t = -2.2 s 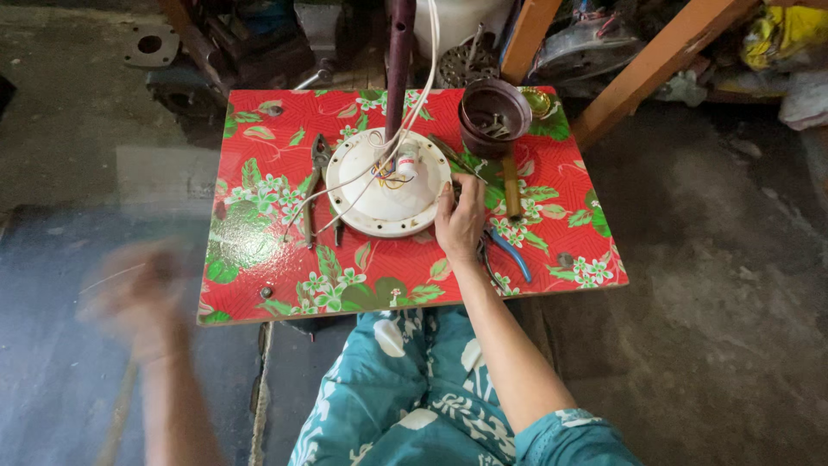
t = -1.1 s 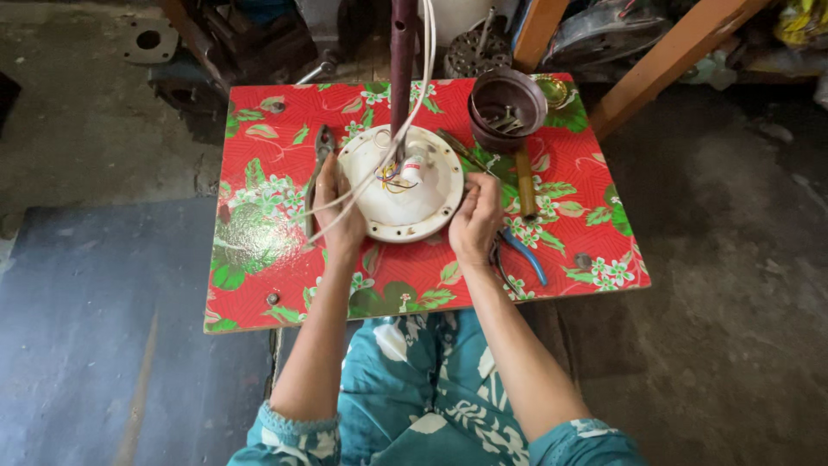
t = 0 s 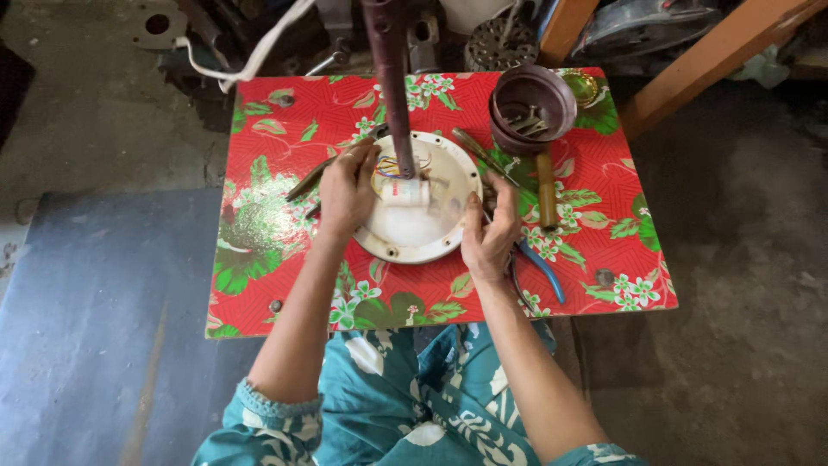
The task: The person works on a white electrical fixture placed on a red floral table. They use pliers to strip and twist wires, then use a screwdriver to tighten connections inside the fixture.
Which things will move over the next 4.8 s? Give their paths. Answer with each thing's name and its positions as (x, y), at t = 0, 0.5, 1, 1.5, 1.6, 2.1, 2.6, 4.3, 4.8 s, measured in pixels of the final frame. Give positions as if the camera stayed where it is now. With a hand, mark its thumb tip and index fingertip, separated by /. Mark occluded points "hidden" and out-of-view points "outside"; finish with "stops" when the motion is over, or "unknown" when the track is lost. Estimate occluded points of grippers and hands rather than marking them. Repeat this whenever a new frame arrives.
maroon metal downrod: (393, 84) (390, 89) (412, 88) (428, 80) (412, 83) (404, 90) (407, 90) (400, 98) (414, 88)
olive-handled pliers: (330, 166) (321, 179) stops
white lead wires: (259, 54) (261, 50) (296, 94) (302, 100) (302, 100) (400, 126) (440, 172) (423, 6) (424, 111)
left hand: (371, 155)/(373, 145) (348, 164)/(343, 135) (361, 200)/(343, 161) (366, 202)/(356, 171) (366, 202)/(357, 171) (370, 201)/(357, 172) (370, 202)/(355, 172) (411, 184)/(393, 183) (407, 182)/(393, 180)
right hand: (474, 194)/(487, 175) (486, 196)/(485, 178) (475, 190)/(478, 181) (376, 165)/(407, 154) (378, 148)/(395, 139) (383, 111)/(406, 136) (387, 103)/(401, 134) outside unknown

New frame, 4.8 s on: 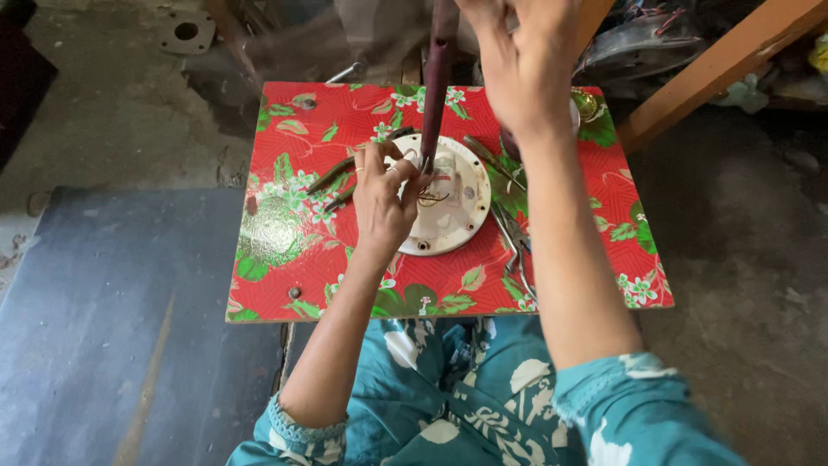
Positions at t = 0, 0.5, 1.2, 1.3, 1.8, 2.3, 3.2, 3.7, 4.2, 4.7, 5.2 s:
white round fan motor housing: (431, 194) (433, 200) (430, 197) (432, 197) (411, 214) (414, 215) (441, 195) stops
maroon metal downrod: (445, 85) (448, 83) (446, 76) (445, 72) (459, 69) (444, 63) (448, 56) (462, 61) stops
white lead wires: (452, 109) (445, 164) (450, 145) (452, 141) (658, 83) (669, 27) (454, 169) (473, 170) (443, 181) (447, 196) (459, 204)
left hand: (428, 176)/(416, 174) (421, 181)/(417, 174) (447, 133)/(446, 116) (451, 123)/(453, 116) (483, 80)/(459, 93) (477, 65)/(468, 92) (474, 59)/(486, 58) (486, 69)/(487, 85) (486, 63)/(474, 97) stops

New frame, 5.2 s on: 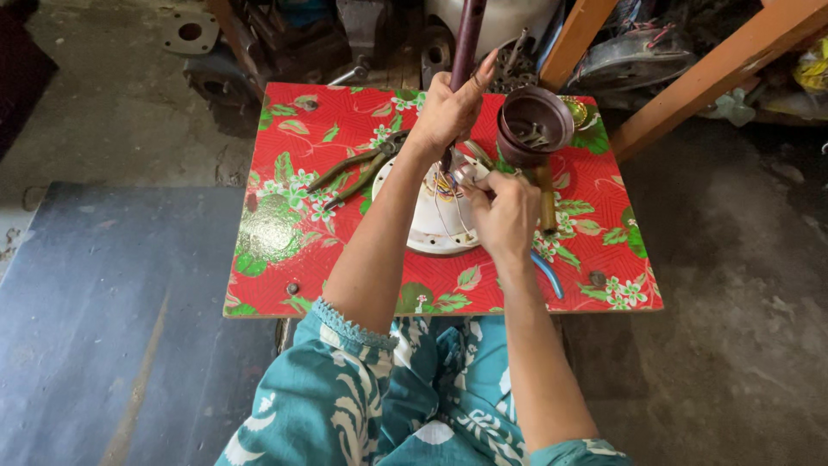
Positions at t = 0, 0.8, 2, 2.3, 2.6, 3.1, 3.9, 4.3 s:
maroon metal downrod: (463, 71) (464, 72) (466, 69) (464, 71) (465, 71) (462, 76) (475, 90) (475, 87)
white lead wires: (459, 207) (481, 223) (492, 224) (453, 236) (470, 236) (457, 239) (480, 251) (456, 233)
left hand: (489, 70)/(469, 108) (489, 73)/(475, 111) (490, 79)/(487, 105) (491, 79)/(481, 113) (489, 81)/(494, 96) (489, 84)/(492, 99) (491, 148)/(468, 146) (461, 214)/(418, 198)
right hand: (470, 186)/(477, 185) (472, 184)/(480, 175) (478, 176)/(485, 165) (451, 171)/(458, 163) (466, 203)/(472, 192) (452, 169)/(458, 164) (474, 169)/(480, 150) (460, 170)/(467, 150)

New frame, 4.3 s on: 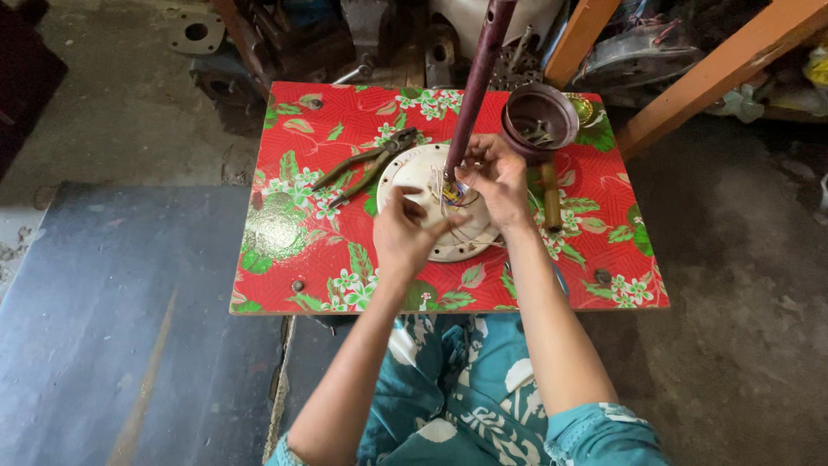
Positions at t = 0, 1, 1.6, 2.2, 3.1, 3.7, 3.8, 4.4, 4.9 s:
maroon metal downrod: (475, 88) (480, 93) (480, 93) (471, 95) (469, 99) (472, 102) (467, 96) (473, 104) (512, 78)
white lead wires: (455, 233) (426, 269) (408, 295) stops
left hand: (461, 214)/(418, 198) (385, 167)/(381, 158) (462, 202)/(443, 151) (473, 226)/(427, 157) (457, 208)/(437, 175) (459, 208)/(441, 179) (459, 208)/(441, 177) (454, 209)/(442, 174) (461, 207)/(441, 171)
right hand: (460, 170)/(467, 151) (468, 157)/(468, 146) (465, 156)/(466, 146) (463, 145)/(459, 134) (465, 114)/(442, 136) (461, 108)/(448, 134) (459, 104)/(445, 134) (466, 111)/(452, 134) (522, 72)/(489, 96)

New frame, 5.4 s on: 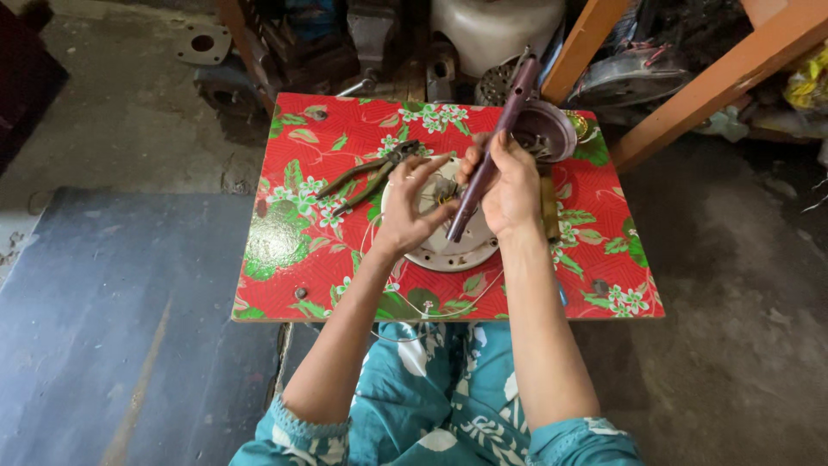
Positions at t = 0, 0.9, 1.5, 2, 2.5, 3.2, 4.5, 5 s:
maroon metal downrod: (493, 150) (477, 140) (533, 127) (547, 124) (561, 128) (507, 168) (503, 175) (503, 175)
white lead wires: (414, 308) (414, 308) (414, 308) (414, 308) (414, 308) (414, 308) (373, 251) (368, 258)
left hand: (455, 204)/(445, 157) (461, 226)/(467, 228) (480, 239)/(476, 234) (458, 234)/(458, 231) (460, 234)/(457, 229) (459, 234)/(457, 231) (422, 202)/(425, 192) (425, 208)/(426, 189)
right hand: (499, 131)/(480, 138) (461, 190)/(469, 196) (539, 169)/(551, 165) (543, 150)/(564, 148) (552, 154)/(564, 159) (522, 195)/(529, 180) (457, 202)/(450, 179) (461, 200)/(446, 181)

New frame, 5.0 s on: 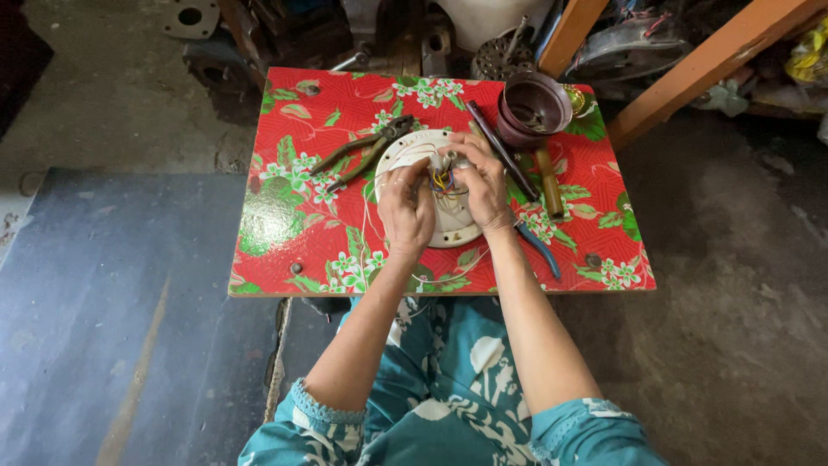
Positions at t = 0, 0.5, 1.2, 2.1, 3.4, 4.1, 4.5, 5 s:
white lead wires: (366, 233) (395, 257) (420, 260) (454, 255) (454, 258) (471, 237) (486, 238) (487, 242)
left hand: (423, 182)/(424, 163) (440, 211)/(436, 179) (416, 158)/(425, 136) (455, 188)/(443, 141) (445, 191)/(411, 145) (432, 165)/(402, 156) (431, 168)/(409, 160) (442, 181)/(404, 150)
right hand: (460, 175)/(445, 155) (463, 159)/(467, 132) (505, 170)/(498, 161) (495, 174)/(508, 170) (494, 178)/(503, 173) (494, 148)/(502, 152) (495, 158)/(505, 162) (493, 159)/(499, 155)

